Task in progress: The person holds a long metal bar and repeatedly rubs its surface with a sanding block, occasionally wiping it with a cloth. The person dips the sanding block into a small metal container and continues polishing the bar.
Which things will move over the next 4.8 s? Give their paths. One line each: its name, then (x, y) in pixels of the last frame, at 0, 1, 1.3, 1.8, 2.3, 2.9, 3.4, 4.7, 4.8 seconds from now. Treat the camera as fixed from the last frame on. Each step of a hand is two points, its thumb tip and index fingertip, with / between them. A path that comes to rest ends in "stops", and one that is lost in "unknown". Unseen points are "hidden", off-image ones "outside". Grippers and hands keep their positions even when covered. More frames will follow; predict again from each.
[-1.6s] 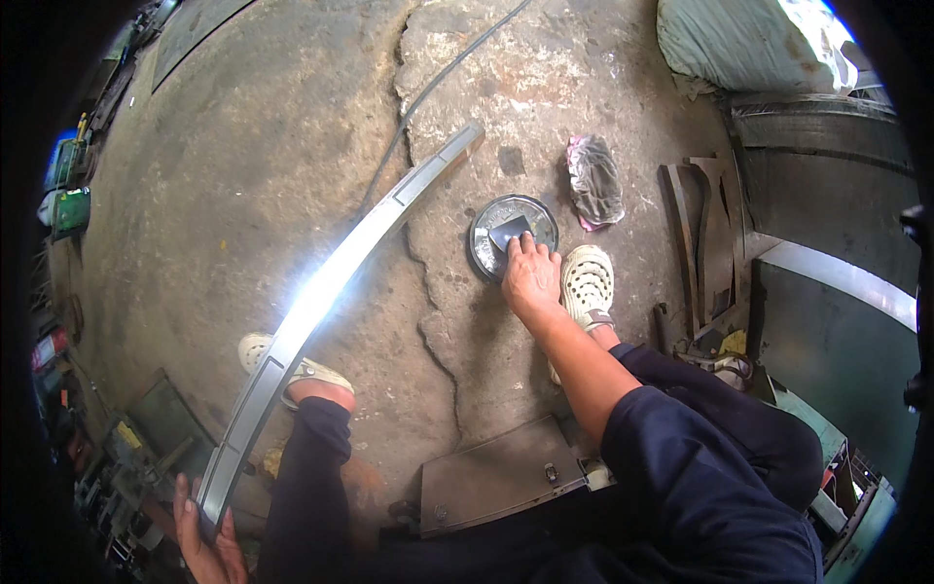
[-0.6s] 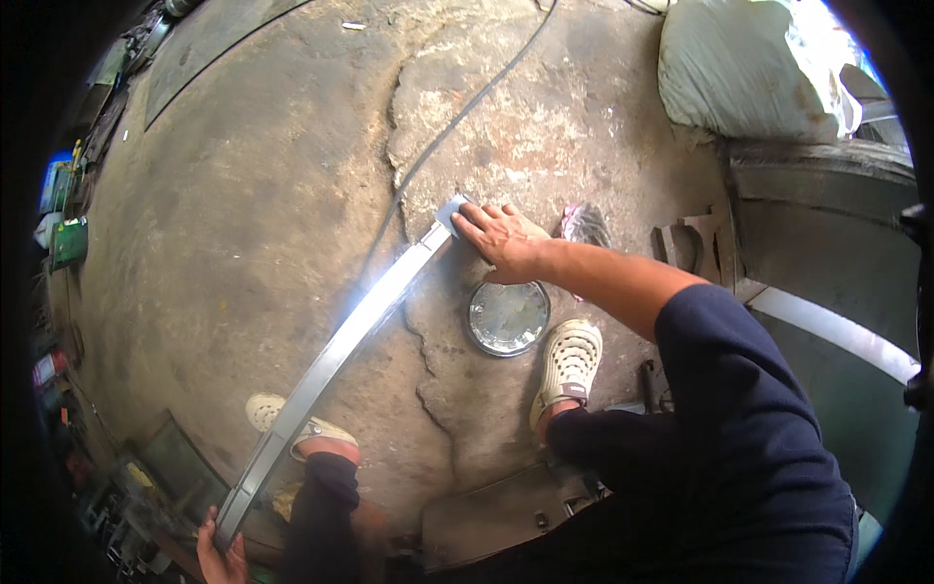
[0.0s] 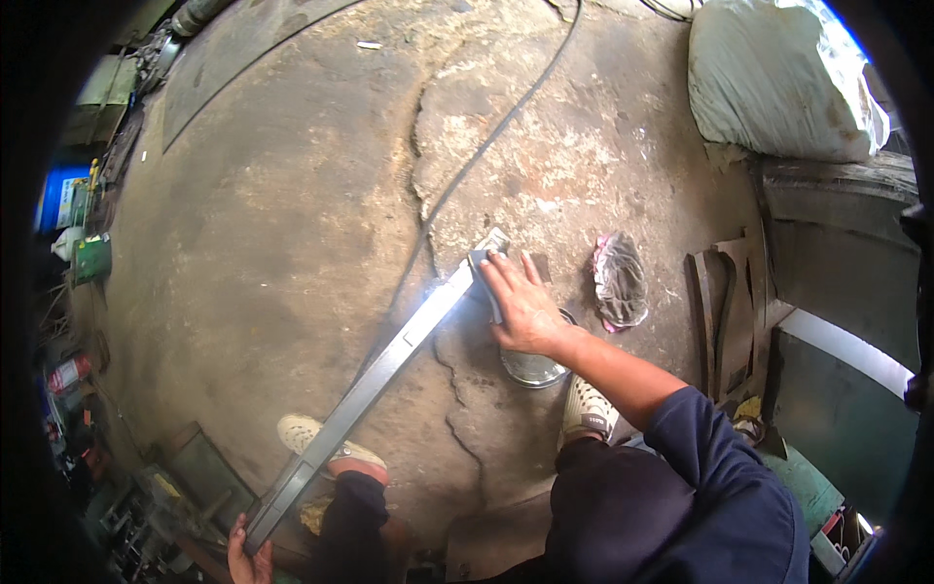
long shiny metal bar: (372, 383) (361, 371) stops
dark gray sanding block: (485, 280) (472, 271) (475, 251) (475, 253) (474, 264) (475, 264) (471, 258) (480, 270) (475, 260)
left hand: (237, 527)/(239, 513) (235, 509)/(240, 505) (240, 507)/(244, 503) (237, 506)/(244, 504) (238, 508)/(244, 504) (237, 507)/(242, 503) stops
right hand: (497, 319)/(487, 261) (481, 302)/(476, 247) (484, 284)/(482, 228) (482, 284)/(479, 229) (480, 289)/(478, 235) (483, 281)/(477, 231) (480, 277)/(474, 227) (487, 295)/(482, 242) (482, 278)/(476, 225)

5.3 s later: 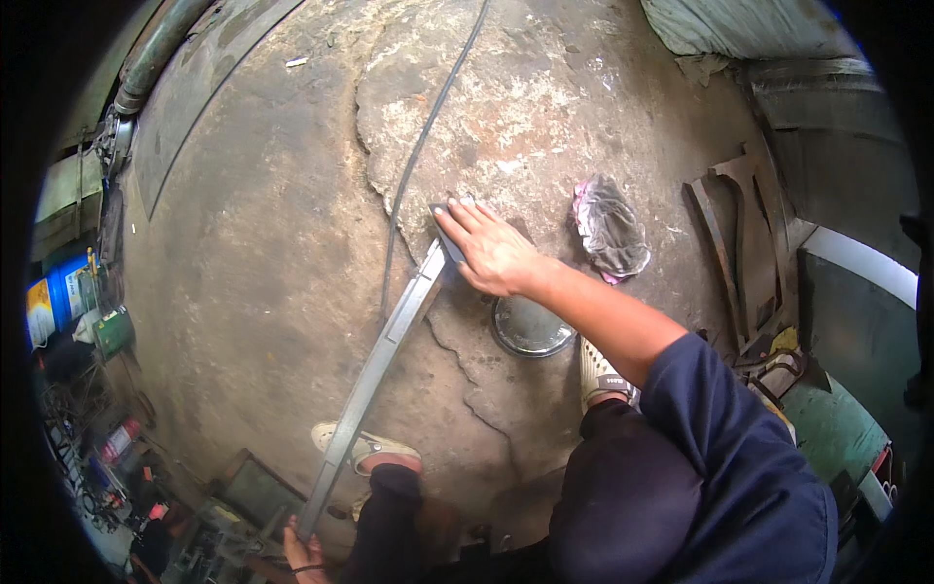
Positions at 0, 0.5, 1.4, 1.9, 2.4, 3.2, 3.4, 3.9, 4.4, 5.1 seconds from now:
long shiny metal bar: (375, 365) (376, 369) (378, 364) (376, 365) (382, 364) (383, 368) (382, 369) (365, 418) (379, 464) (413, 452)
dark gray sanding block: (450, 241) (455, 250) (455, 240) (467, 296) (434, 301) (432, 301) (447, 257) (372, 380) (392, 418) (424, 378)
left hand: (283, 523)/(293, 515) (282, 525)/(290, 518) (288, 525)/(293, 516) (286, 520)/(292, 512) (286, 526)/(294, 518) (287, 525)/(292, 519) (284, 532)/(287, 524) outside/(272, 582) outside outside
right hand: (465, 261)/(443, 208) (467, 270)/(448, 219) (470, 259)/(450, 207) (487, 325)/(460, 272) (469, 310)/(425, 281) (462, 327)/(424, 289) (472, 288)/(436, 244) (437, 422)/(366, 403) (450, 439)/(384, 412) (454, 414)/(415, 361)

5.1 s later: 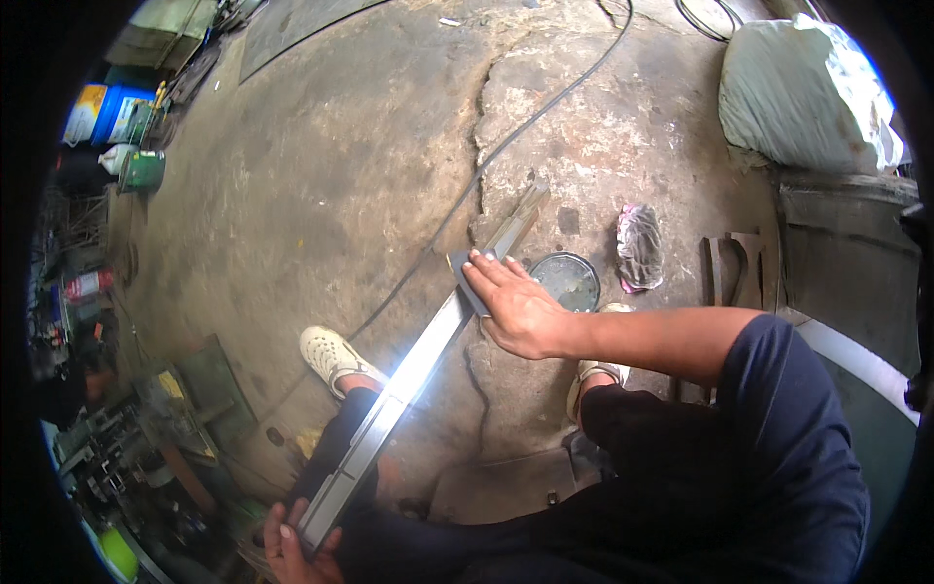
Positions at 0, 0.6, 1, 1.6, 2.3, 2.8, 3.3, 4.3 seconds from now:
dark gray sanding block: (470, 285) (466, 281) (443, 323) (484, 281) (494, 259) (406, 374) (451, 289) (507, 261)
right hand: (482, 326)/(468, 269) (482, 311)/(465, 260) (479, 337)/(455, 291) (513, 299)/(481, 254) (521, 304)/(480, 268) (470, 368)/(419, 342) (501, 334)/(454, 302) (525, 304)/(492, 265)

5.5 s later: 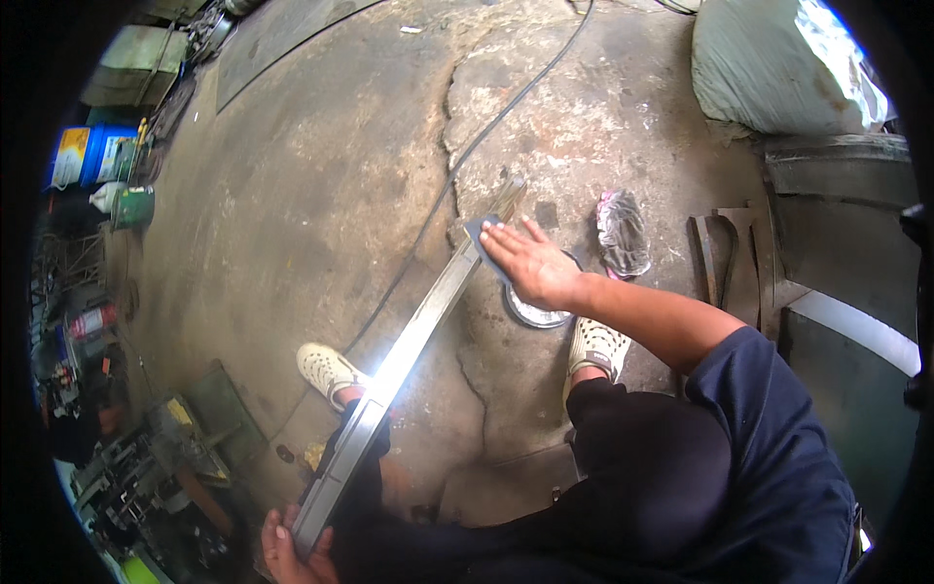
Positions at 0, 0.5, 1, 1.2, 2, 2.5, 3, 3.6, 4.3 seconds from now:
long shiny metal bar: (400, 359) (403, 347) (402, 341) (395, 347) (396, 342) (388, 369) (386, 370) (384, 365) (383, 341)
dark gray sanding block: (487, 247) (509, 212) (509, 201) (498, 216) (519, 314) (528, 319) stops
dirty gray and pink cloth: (622, 234) (622, 234) (622, 234) (622, 234) (622, 234) (608, 226) (320, 473) (460, 240) (335, 431)
left hand: (272, 528)/(267, 505) (271, 524)/(271, 506) (266, 524)/(264, 506) (265, 523)/(262, 503) (267, 520)/(264, 500) (256, 526)/(252, 497) (259, 526)/(255, 499) (257, 521)/(252, 495) (243, 513)/(235, 488)
right hand: (507, 278)/(473, 245) (520, 239)/(499, 201) (519, 229)/(502, 191) (523, 247)/(499, 209) (530, 327)/(529, 280) (615, 230)/(611, 202) (364, 475)/(308, 458) (492, 247)/(464, 220) (384, 432)/(327, 424)

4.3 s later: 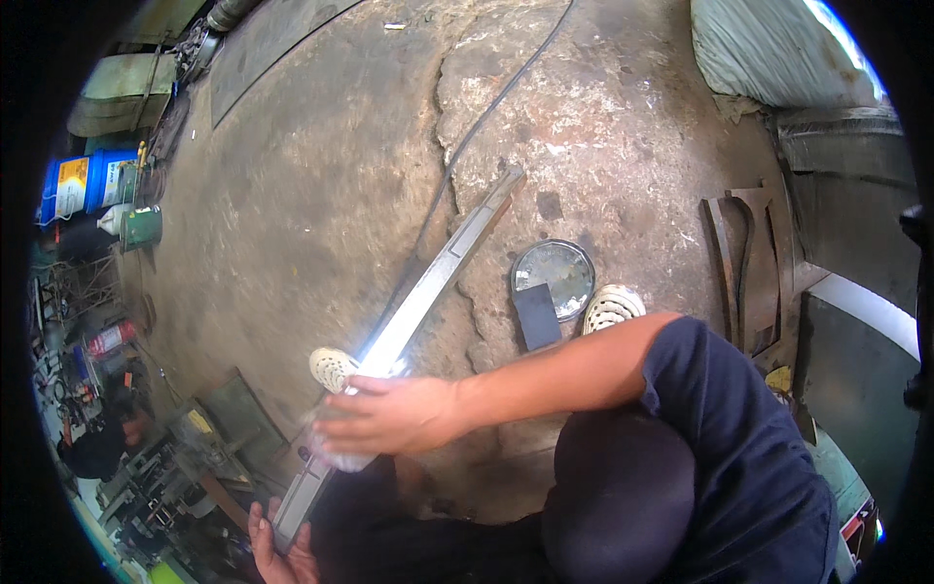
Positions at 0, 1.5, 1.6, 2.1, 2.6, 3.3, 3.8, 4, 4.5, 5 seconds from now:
long shiny metal bar: (387, 347) (389, 336) (386, 339) (383, 339) (385, 342) (376, 371) (316, 473) (323, 461) (334, 456) (378, 372)
dirty gray and pink cloth: (339, 442) (519, 173) (508, 187) (503, 180) (539, 173) (487, 220) (352, 417) (280, 521) (332, 407) (500, 183)
left hand: (257, 521)/(250, 497) (252, 510)/(248, 490) (252, 511)/(249, 490) (252, 511)/(248, 489) (254, 510)/(248, 489) (256, 513)/(260, 486) (237, 506)/(261, 465) (235, 495)/(260, 459) (237, 508)/(262, 471) (235, 506)/(256, 479)
right hand: (386, 441)/(329, 437) (527, 203)/(523, 171) (509, 221)/(505, 199) (518, 204)/(503, 175) (546, 201)/(539, 170) (509, 246)/(494, 202) (402, 430)/(357, 390) (335, 531)/(297, 507) (381, 401)/(332, 392) (517, 216)/(496, 175)

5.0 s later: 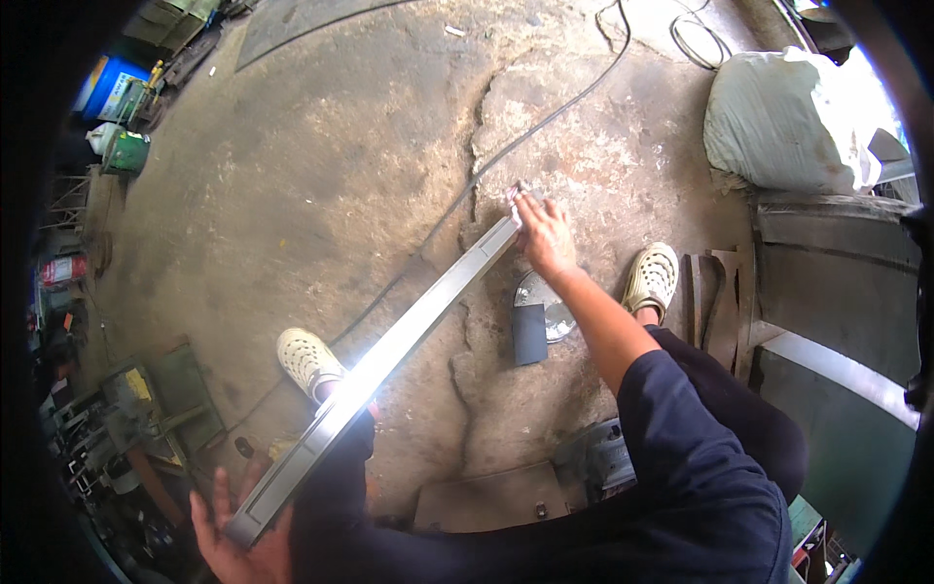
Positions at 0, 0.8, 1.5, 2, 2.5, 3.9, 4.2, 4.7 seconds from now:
long shiny metal bar: (385, 355) (362, 365) (413, 473) (392, 416) (404, 395) (378, 460) (376, 476) (384, 456)
dark gray sanding block: (530, 334) (530, 334) (526, 327) (524, 323) (546, 297) (544, 314) (534, 380) (454, 370)
dirty gray and pink cloth: (521, 203) (609, 230) stops
left hand: (188, 489)/(216, 458) (228, 496)/(240, 464) (311, 530)/(351, 507) (290, 545)/(304, 498) (290, 542)/(293, 494) (305, 545)/(326, 502) (313, 537)/(335, 498) (315, 526)/(332, 488)
right hand: (525, 237)/(518, 195) (522, 284)/(535, 256) (502, 323)/(474, 335) (528, 377)/(529, 329) (561, 336)/(551, 305) (565, 331)/(555, 296) (529, 428)/(508, 382) (471, 426)/(422, 392)

